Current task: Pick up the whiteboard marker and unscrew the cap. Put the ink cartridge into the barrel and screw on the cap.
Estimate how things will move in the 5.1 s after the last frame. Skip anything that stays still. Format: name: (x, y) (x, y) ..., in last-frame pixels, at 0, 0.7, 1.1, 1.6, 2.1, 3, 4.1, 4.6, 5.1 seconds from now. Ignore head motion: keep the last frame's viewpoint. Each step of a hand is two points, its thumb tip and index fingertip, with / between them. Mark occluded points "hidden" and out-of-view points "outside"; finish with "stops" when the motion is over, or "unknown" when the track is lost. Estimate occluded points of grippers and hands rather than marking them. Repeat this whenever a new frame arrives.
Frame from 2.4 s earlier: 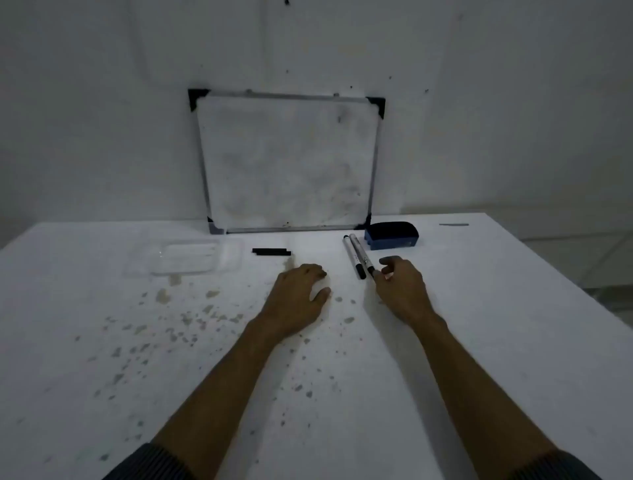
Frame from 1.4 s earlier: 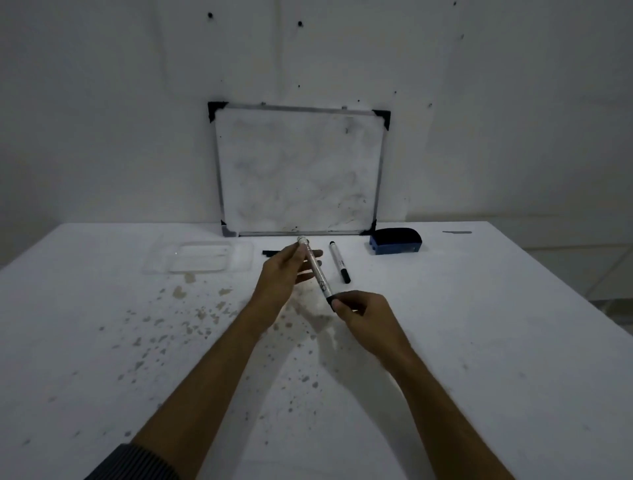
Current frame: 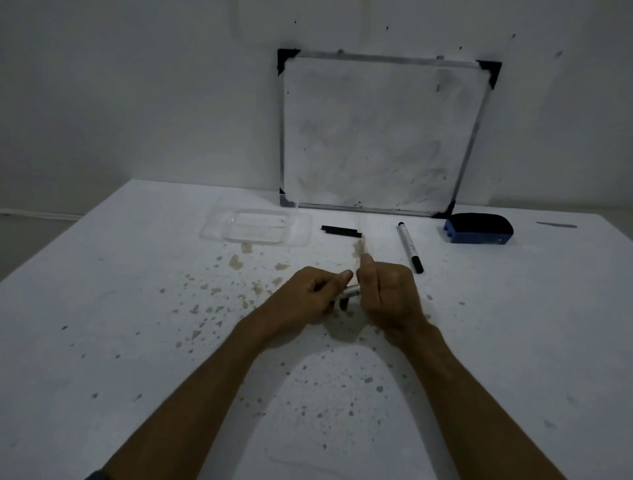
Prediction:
white marker with red label: (350, 292) (334, 290) (324, 283) (308, 268) (315, 269) (335, 237) (352, 257) (301, 234) (321, 255)
small white marker end cap: hidden hidden hidden (364, 262) (354, 280) stops
left hand: (349, 271)/(342, 308) (331, 262)/(323, 301) (316, 251)/(309, 288) (310, 244)/(302, 284) (321, 255)/(319, 268) (347, 234)/(354, 236) (366, 257)/(371, 261) (308, 225)/(321, 244) (323, 257)/(318, 271)
right hand: (361, 254)/(358, 287) (350, 250)/(356, 295) (373, 250)/(361, 288) (371, 259)/(364, 277) (349, 266)/(359, 242) (416, 243)/(377, 242) (392, 245)/(359, 245) (377, 258)/(368, 251) (385, 255)/(381, 254)

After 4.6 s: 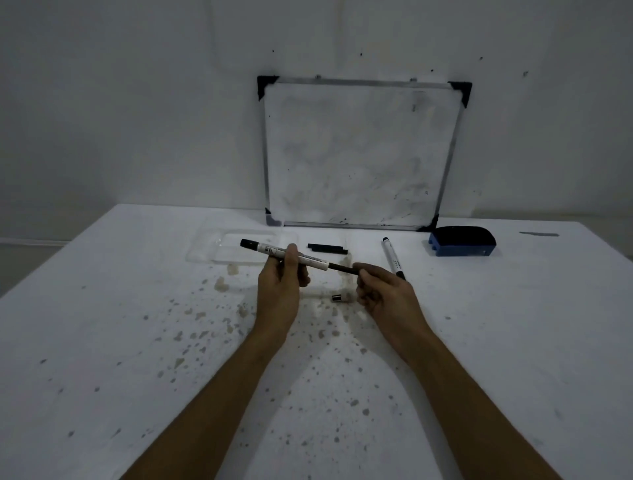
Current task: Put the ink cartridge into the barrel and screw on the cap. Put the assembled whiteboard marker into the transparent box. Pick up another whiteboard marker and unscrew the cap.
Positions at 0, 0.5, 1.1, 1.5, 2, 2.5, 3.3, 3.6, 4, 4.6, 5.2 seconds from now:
white marker with red label: (285, 254) (306, 274) (308, 294) (301, 300) (301, 300) (301, 300) (312, 274) (316, 290) (303, 277) (294, 272) (311, 280)
black ink cartridge: (345, 269) (354, 266) (331, 284) (260, 241) (244, 245) stops
black ink cartridge: (330, 250) (330, 250) (330, 250) (330, 250) (330, 250) (330, 250) (330, 250) (330, 250) (330, 250) (332, 248) (352, 258)
left hand: (290, 246)/(305, 264) (307, 277)/(303, 291) (298, 290)/(290, 269) (206, 285)/(174, 275) (204, 284)/(177, 273) (236, 285)/(227, 283) (285, 266)/(288, 246) (327, 275)/(333, 272) (305, 267)/(310, 287) (295, 257)/(306, 269) (315, 278)/(317, 267)
right hand: (361, 276)/(352, 269) (368, 273)/(365, 271) (336, 286)/(335, 280) (261, 242)/(260, 233) (246, 244)/(251, 241) (252, 238)/(252, 239) (321, 250)/(315, 244) (339, 269)/(331, 267) (346, 247)/(350, 240) (346, 257)/(348, 255) (371, 264)/(361, 266)

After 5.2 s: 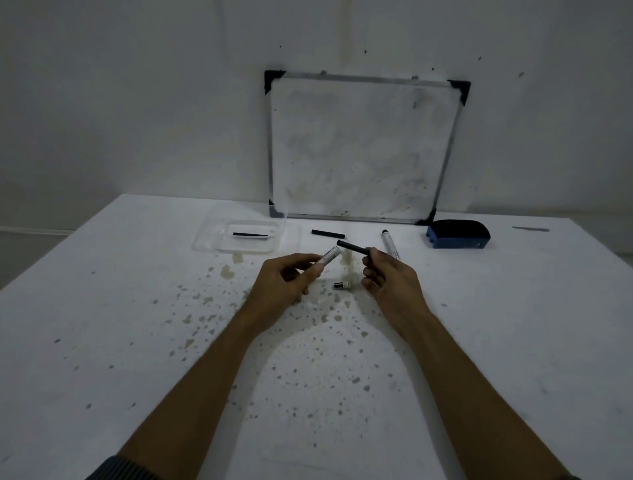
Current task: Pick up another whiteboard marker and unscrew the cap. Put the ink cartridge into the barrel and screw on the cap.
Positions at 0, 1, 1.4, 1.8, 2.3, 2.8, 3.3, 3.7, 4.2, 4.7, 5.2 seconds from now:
white marker with red label: (315, 267) (299, 256) (305, 263) (316, 276) (322, 274) (320, 276) (318, 261) (346, 251) (425, 247) (436, 255) (435, 259)
small white marker end cap: (342, 285) (343, 285) (343, 272) (357, 255) (349, 259) (347, 264) hidden hidden hidden hidden hidden
left hand: (319, 265)/(321, 255) (295, 251)/(304, 260) (309, 258)/(311, 253) (323, 271)/(326, 264) (320, 269)/(326, 275) (317, 265)/(328, 276) (319, 258)/(330, 264) (345, 241)/(351, 244) (380, 264)/(371, 261) (373, 280)/(363, 265) (350, 283)/(344, 263)
right hand: (372, 253)/(362, 255) (340, 285)/(336, 265) (346, 271)/(340, 263) (365, 251)/(355, 250) (353, 259)/(347, 250) (348, 265)/(342, 257) (347, 257)/(347, 243) (344, 266)/(355, 259) (430, 256)/(438, 257) (438, 261)/(452, 263) (393, 261)/(405, 270)

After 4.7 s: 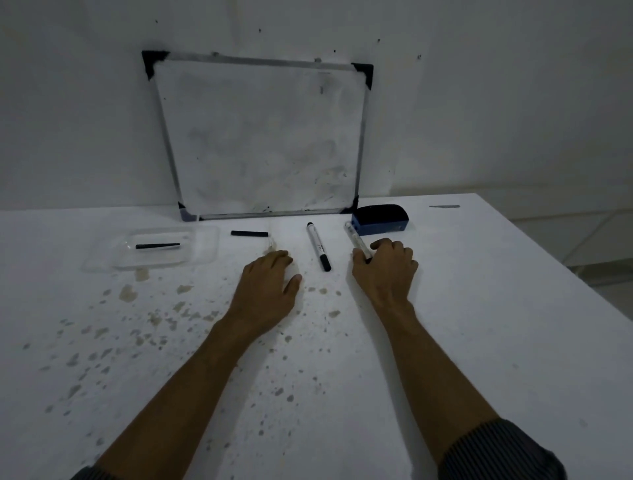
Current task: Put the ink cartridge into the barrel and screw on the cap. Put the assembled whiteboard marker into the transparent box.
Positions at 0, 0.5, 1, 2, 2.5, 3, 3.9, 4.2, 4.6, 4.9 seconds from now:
white marker with black ends: (318, 246) (317, 246) (249, 249) (293, 262) (293, 270) (296, 262) (294, 265) (323, 258) (312, 253) (313, 255)
small black marker end cap: hidden hidden hidden hidden hidden hidden hidden (221, 263) (242, 272) (248, 280)
left hand: (297, 278)/(288, 263) (271, 286)/(266, 264) (232, 240)/(253, 243) (252, 264)/(258, 262) (254, 265)/(256, 296) (256, 269)/(254, 284) (255, 267)/(256, 289) (210, 254)/(224, 280) (243, 271)/(238, 274) (251, 281)/(246, 274)
right hand: (361, 250)/(375, 249) (316, 255)/(330, 262) (258, 271)/(268, 267) (277, 259)/(267, 266) (276, 259)/(265, 280) (272, 257)/(262, 276) (270, 255)/(263, 276) (300, 249)/(289, 263) (292, 248)/(282, 264) (289, 250)/(279, 262)

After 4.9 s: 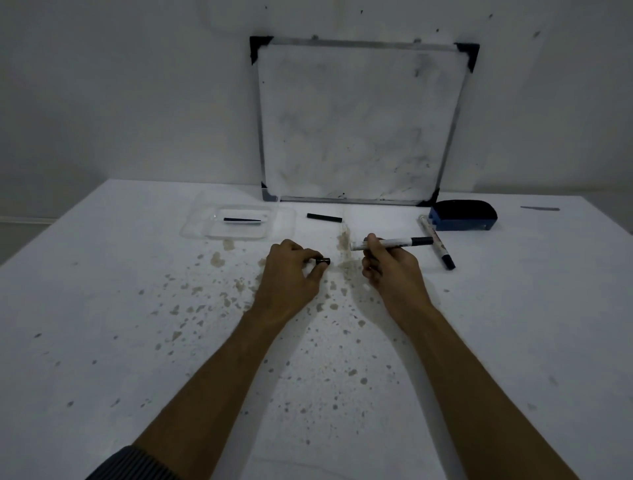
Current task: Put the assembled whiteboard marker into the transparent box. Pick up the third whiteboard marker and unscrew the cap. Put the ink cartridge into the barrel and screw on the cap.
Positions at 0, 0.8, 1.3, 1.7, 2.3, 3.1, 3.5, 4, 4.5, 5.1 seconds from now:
white marker with black ends: (393, 243) (385, 238) (339, 261) (370, 249) (391, 247) hidden hidden hidden hidden (353, 268)
black ink cartridge: hidden hidden hidden (325, 275) (329, 263) (316, 274) (262, 252) (234, 207) (239, 218) (239, 218)
left hand: (327, 263)/(322, 256) (320, 254)/(355, 264) (319, 258)/(349, 259) (332, 259)/(359, 265) (316, 261)/(338, 262) (309, 270)/(313, 270) (223, 224)/(231, 246) (216, 258)/(188, 241) (216, 259)/(193, 253) (314, 259)/(312, 246)
right hand: (370, 235)/(358, 247) (368, 234)/(361, 243) (319, 266)/(322, 273) (348, 248)/(358, 246) (390, 240)/(377, 258) (323, 279)/(323, 264) (279, 255)/(277, 253) (246, 205)/(246, 202) (250, 199)/(254, 198) (348, 273)/(354, 258)

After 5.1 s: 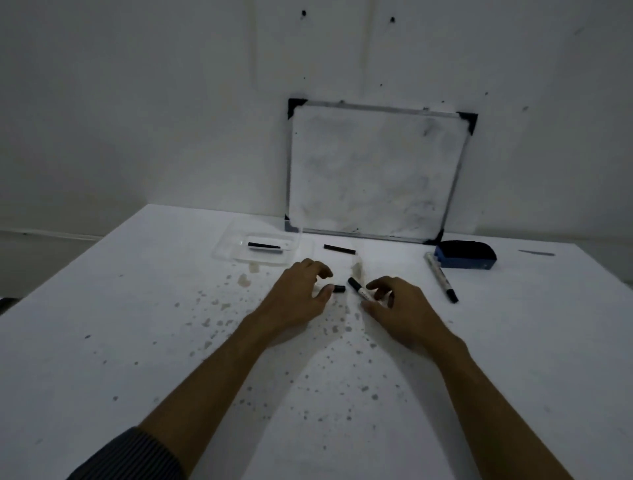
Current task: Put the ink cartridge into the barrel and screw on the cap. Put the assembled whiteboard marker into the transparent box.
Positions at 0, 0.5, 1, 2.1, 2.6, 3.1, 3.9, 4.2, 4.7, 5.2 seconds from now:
white marker with black ends: (367, 295) (388, 286) (395, 270) (372, 290) (367, 286) (312, 300) (320, 309) (319, 309) (316, 312) (377, 289)
small black marker end cap: (338, 289) (338, 289) (338, 289) (338, 289) (338, 289) (339, 289) (352, 281) (349, 278) (345, 283) hidden
black ink cartridge: (340, 249) (348, 249) (347, 242) (339, 267) hidden hidden hidden hidden hidden hidden
left hand: (333, 285)/(330, 273) (350, 251)/(351, 249) (350, 227)/(352, 223) (330, 263)/(335, 259) (344, 268)/(344, 259) (312, 266)/(325, 269) (342, 285)/(344, 285) (339, 281)/(342, 284) (337, 282)/(341, 282) (376, 254)/(374, 251)
right hand: (363, 299)/(367, 287) (387, 286)/(389, 279) (393, 268)/(397, 264) (364, 286)/(366, 281) (363, 287)/(365, 269) (337, 290)/(336, 274) (357, 274)/(351, 268) (357, 277)/(347, 268) (353, 281)/(345, 269) (387, 291)/(402, 282)

